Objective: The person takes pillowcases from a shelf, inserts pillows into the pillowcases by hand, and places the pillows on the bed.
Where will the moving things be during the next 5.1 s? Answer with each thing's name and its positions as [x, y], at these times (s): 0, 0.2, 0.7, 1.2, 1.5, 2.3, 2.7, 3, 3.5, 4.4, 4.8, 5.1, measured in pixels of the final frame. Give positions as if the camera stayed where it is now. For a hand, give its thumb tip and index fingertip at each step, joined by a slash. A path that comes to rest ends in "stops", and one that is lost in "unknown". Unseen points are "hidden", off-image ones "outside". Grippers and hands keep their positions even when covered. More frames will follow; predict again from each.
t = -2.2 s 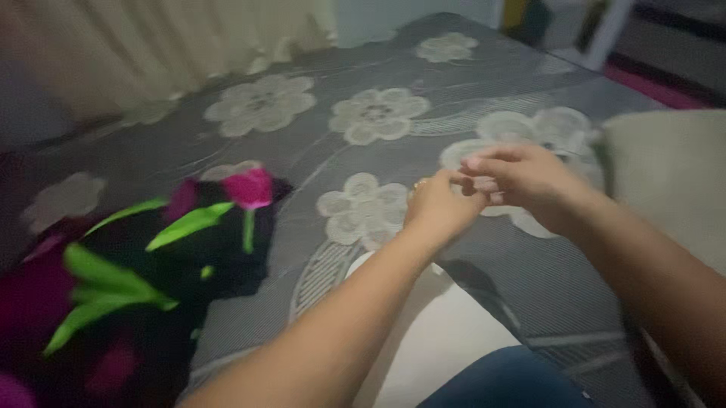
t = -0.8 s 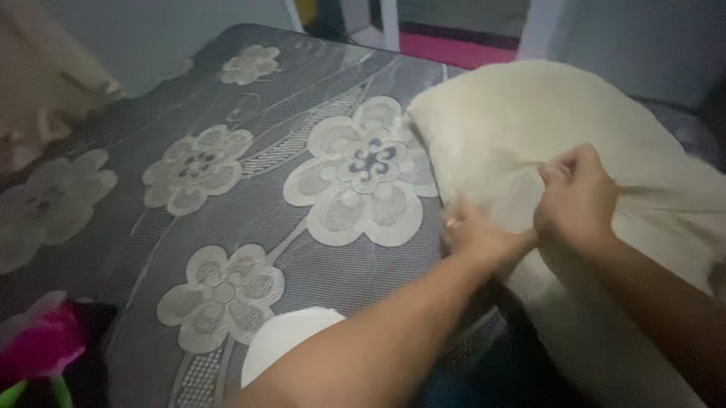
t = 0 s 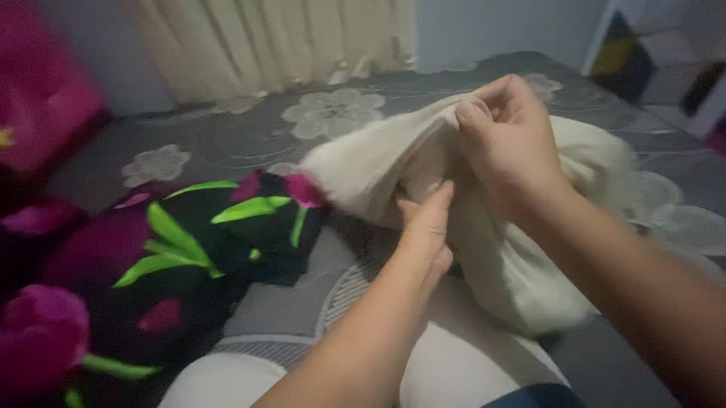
white pillow: [465, 198] [295, 200] [262, 257] [332, 274] [339, 259] stops
black tulip-print pillowcase: [270, 227] [270, 227] [270, 227] [270, 227] [287, 179] [249, 139] [266, 145] [323, 247] [278, 104] [302, 230] [317, 222] [343, 245]
left hand: [456, 180]/[405, 178] [385, 184]/[357, 193] [342, 207]/[312, 242] [346, 224]/[343, 223] [276, 189]/[266, 188] [241, 104]/[244, 100] [307, 197]/[313, 189] [282, 235]/[268, 232] [228, 143]/[214, 129] [262, 220]/[274, 220] [159, 255]/[159, 244] [223, 319]/[221, 256]
right hand: [462, 108]/[469, 104] [387, 112]/[392, 109] [326, 118]/[332, 115] [313, 206]/[319, 209] [309, 252]/[311, 234] [321, 259]/[320, 252] [374, 141]/[353, 166] [372, 217]/[381, 185] [356, 117]/[358, 91] [331, 189]/[334, 192] [444, 152]/[450, 145] [439, 200]/[454, 189]

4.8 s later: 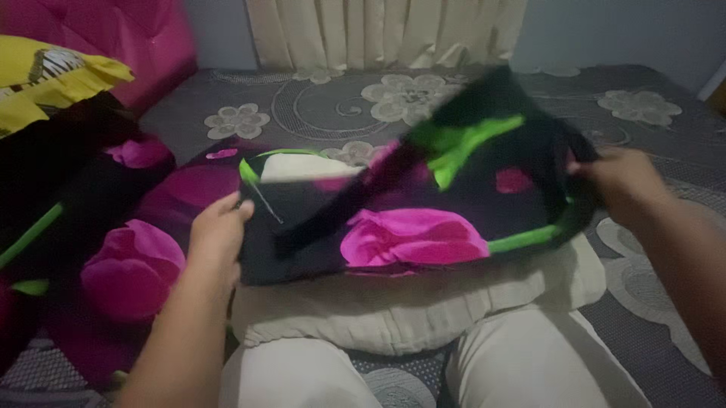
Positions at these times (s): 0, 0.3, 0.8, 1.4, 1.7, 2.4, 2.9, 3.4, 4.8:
black tulip-print pillowcase: [420, 210] [434, 240] [406, 226] [410, 257] [409, 249] [383, 228] [351, 215] [374, 225] [322, 229]
left hand: [254, 204]/[253, 193] [297, 282]/[308, 219] [271, 166]/[277, 177] [450, 208]/[455, 194] [408, 196]/[417, 180] [266, 128]/[245, 128] outside [489, 145]/[490, 120] [365, 258]/[337, 246]
right hand: [571, 167]/[574, 161] [540, 218]/[556, 210] [546, 207]/[558, 202] [453, 190]/[451, 203] [466, 213]/[480, 203] [517, 239]/[533, 210] [483, 179]/[465, 180] [429, 234]/[421, 237] [495, 215]/[535, 186]

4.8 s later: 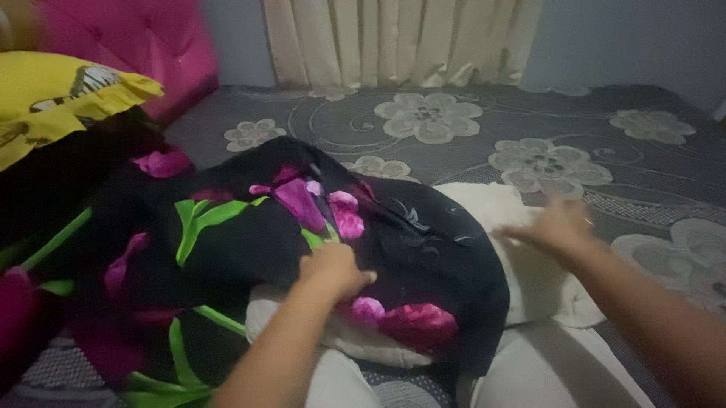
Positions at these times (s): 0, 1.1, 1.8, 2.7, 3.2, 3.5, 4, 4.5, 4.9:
white pillow: [516, 261] [603, 155] [496, 187] [454, 204] [461, 219] [475, 237] [493, 231] [464, 229] [503, 232]
black tulip-print pillowcase: [329, 244] [281, 251] [281, 251] [281, 251] [272, 254] [285, 254] [246, 220] [245, 206] [245, 213]
left hand: [371, 273]/[344, 260] [479, 233]/[520, 298] [416, 191]/[423, 180] [383, 270]/[389, 285] [321, 262]/[307, 255] [290, 200]/[285, 180] [409, 188]/[387, 180] [326, 240]/[317, 225] [405, 201]/[398, 196]
right hand: [501, 232]/[542, 204] [713, 72]/outside [611, 94]/[651, 76] [457, 155]/[432, 114] [488, 185]/[441, 157] [472, 227]/[417, 200] [422, 168]/[395, 172] [353, 265]/[357, 209] [385, 224]/[398, 213]

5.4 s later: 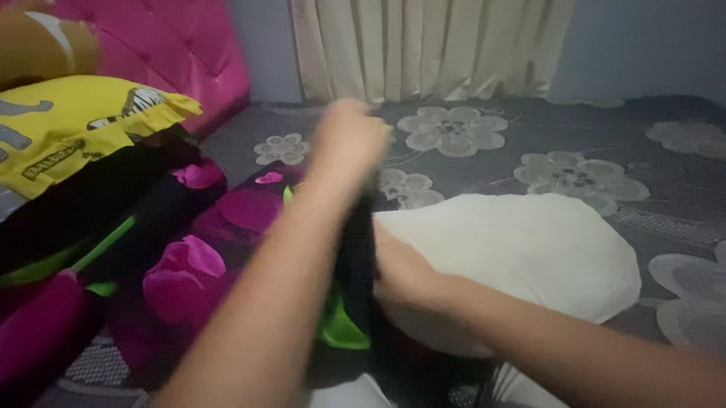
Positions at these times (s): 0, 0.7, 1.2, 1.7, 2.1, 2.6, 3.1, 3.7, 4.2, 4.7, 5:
white pillow: [505, 261] [523, 254] [492, 287] [494, 278] [473, 269] [495, 257] [464, 261] [491, 239] [496, 238] [467, 252] [399, 369]
black tulip-print pillowcase: [346, 272] [365, 302] [341, 313] [350, 284] [303, 195] [409, 63] [401, 170] [382, 174] [391, 202] [377, 223] [402, 172]
left hand: [382, 123]/[377, 121] [367, 162]/[362, 185] [350, 256]/[340, 246] [330, 196]/[337, 203] [477, 110]/[461, 109] [574, 89]/[531, 12] [370, 216]/[368, 212] [391, 206]/[382, 189] [371, 147]/[375, 148] [396, 137]/[378, 125] [374, 134]/[369, 137]
right hand: [356, 267]/[348, 238] [403, 236]/[398, 234] [382, 234]/[412, 234] [395, 228]/[412, 214] [402, 181]/[391, 181] [588, 46]/[555, 51] [517, 195]/[512, 193] [439, 282]/[460, 208] [520, 182]/[505, 186] [469, 180]/[471, 153] [325, 301]/[317, 232]

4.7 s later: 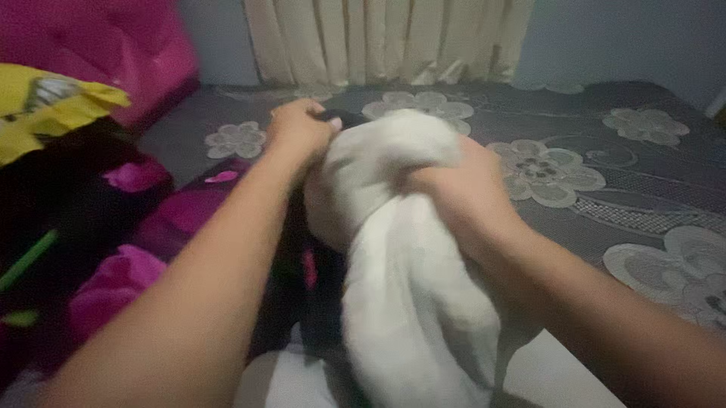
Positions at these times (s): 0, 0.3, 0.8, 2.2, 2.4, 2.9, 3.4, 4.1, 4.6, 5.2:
white pillow: [408, 255] outside [326, 399] [390, 358] [414, 341] [408, 314] [476, 302] [460, 324] [500, 288] [426, 383]
black tulip-print pillowcase: [312, 227] [342, 162] [250, 201] [340, 225] [352, 202] [370, 128] [381, 146] [439, 161] [385, 131] [369, 223]
left hand: [339, 127]/[320, 113] [313, 125]/[309, 127] [210, 229]/[182, 194] [353, 324]/[328, 292] [392, 383]/[366, 343] [339, 194]/[329, 176] [449, 190]/[434, 151] [382, 200]/[373, 203] [410, 143]/[387, 149] [387, 159]/[389, 143]
right hand: [405, 182]/[410, 150] [205, 352]/[212, 258] [308, 247]/[336, 212] [434, 269]/[451, 246] [450, 290]/[467, 262] [496, 237]/[496, 235] [445, 138]/[447, 124] [530, 170]/[533, 160] [553, 175]/[556, 166] [378, 244]/[381, 203]

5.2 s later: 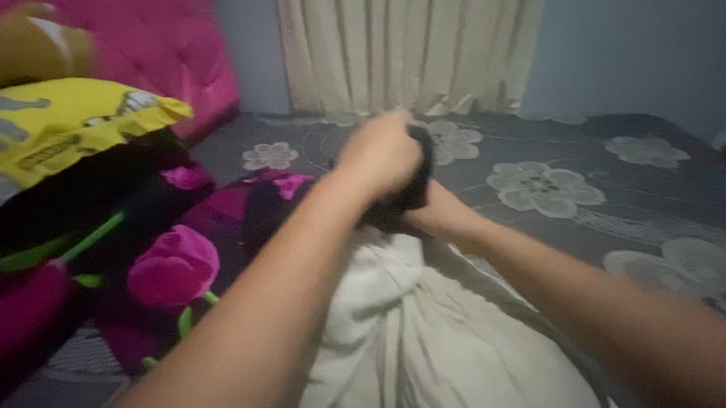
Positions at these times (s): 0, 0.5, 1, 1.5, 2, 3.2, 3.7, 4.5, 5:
white pillow: [437, 329] [394, 330] [389, 348] [425, 283] [423, 298] [439, 256] [445, 262] [426, 293] [386, 215]
black tulip-print pillowcase: [391, 198] [371, 215] [344, 231] [405, 165] [404, 190] [385, 156] [402, 158] [407, 206] [380, 103]
left hand: [408, 142]/[409, 133] [318, 226]/[320, 200] [298, 304]/[282, 266] [330, 216]/[305, 180] [358, 212]/[349, 195] [414, 245]/[379, 190] [425, 226]/[407, 202] [462, 300]/[376, 265] [331, 96]/[306, 88]
right hand: [398, 218]/[400, 190] [451, 247]/[451, 222] [446, 280]/[452, 270] [504, 174]/[512, 155] [414, 250]/[412, 213] [433, 183]/[441, 189] [458, 164]/[462, 164] [458, 266]/[474, 216] [402, 174]/[396, 156]

